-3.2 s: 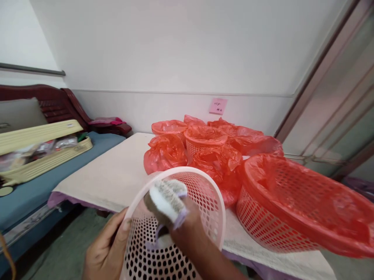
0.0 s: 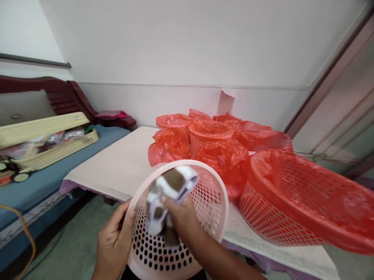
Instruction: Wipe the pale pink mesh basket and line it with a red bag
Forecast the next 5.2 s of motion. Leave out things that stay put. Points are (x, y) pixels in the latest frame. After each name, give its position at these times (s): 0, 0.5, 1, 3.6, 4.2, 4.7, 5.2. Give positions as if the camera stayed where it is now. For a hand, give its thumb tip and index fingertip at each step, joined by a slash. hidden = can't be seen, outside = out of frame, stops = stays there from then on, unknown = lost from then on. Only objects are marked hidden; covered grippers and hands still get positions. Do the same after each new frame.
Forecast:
pale pink mesh basket: (178, 218) (178, 216) (182, 219) (174, 213) (172, 200) (175, 203) (173, 218)
brown and white striped cloth: (169, 199) (161, 190) hidden hidden (150, 247) (142, 231) (148, 236)
left hand: (136, 209)/(137, 200) (139, 205)/(141, 195) (149, 211)/(154, 199) (138, 215)/(143, 204) (133, 184)/(137, 180) (133, 205)/(131, 200) (131, 217)/(130, 210)
right hand: (160, 199)/(160, 191) (165, 186)/(163, 182) unknown

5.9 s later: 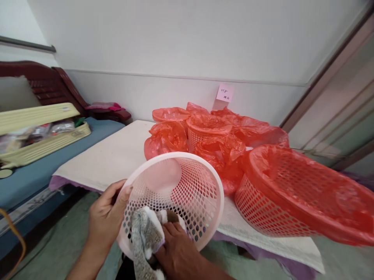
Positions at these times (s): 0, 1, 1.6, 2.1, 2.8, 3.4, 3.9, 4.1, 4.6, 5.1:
pale pink mesh basket: (172, 202) (173, 215) (170, 206) (164, 190) (165, 211) (158, 208) (166, 228) (170, 228) (161, 233) (161, 224)
brown and white striped cloth: (150, 237) (156, 208) (151, 244) (141, 233) (145, 225) (140, 224) (146, 234) (157, 222) (145, 238) (157, 262)
left hand: (131, 187)/(130, 183) (130, 210)/(133, 200) (123, 197)/(125, 188) (120, 200)/(119, 194) (113, 225)/(116, 214) (115, 213)/(120, 201) (125, 222)/(134, 204) (132, 226)/(140, 207) (129, 210)/(137, 199) (127, 199)/(135, 189)
right hand: (152, 261)/(153, 248) (162, 208)/(160, 205) (161, 265)/(165, 258) (146, 249)/(150, 245) (149, 228)/(148, 225) (139, 235)/(139, 220) (149, 242)/(148, 235) (166, 223)/(162, 216) (146, 244)/(145, 240) (167, 267)/(168, 270)

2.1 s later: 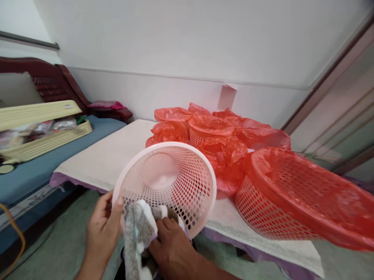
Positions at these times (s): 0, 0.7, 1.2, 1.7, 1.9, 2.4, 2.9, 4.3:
pale pink mesh basket: (166, 189) (166, 210) (160, 207) (169, 226) (172, 227) (163, 231) (163, 223) (167, 213)
brown and white striped cloth: (142, 232) (145, 224) (141, 222) (146, 232) (157, 221) (146, 237) (158, 260) (137, 240)
left hand: (122, 198)/(121, 192) (115, 222)/(118, 211) (116, 211)/(122, 199) (128, 220)/(136, 202) (135, 224)/(143, 205) (132, 208)/(140, 198) (130, 197)/(138, 187) (122, 215)/(124, 218)
right hand: (147, 247)/(151, 243) (149, 226)/(148, 223) (139, 233)/(140, 218) (150, 240)/(148, 234) (167, 222)/(162, 215) (146, 243)/(145, 238) (167, 266)/(168, 269) (136, 255)/(134, 240)

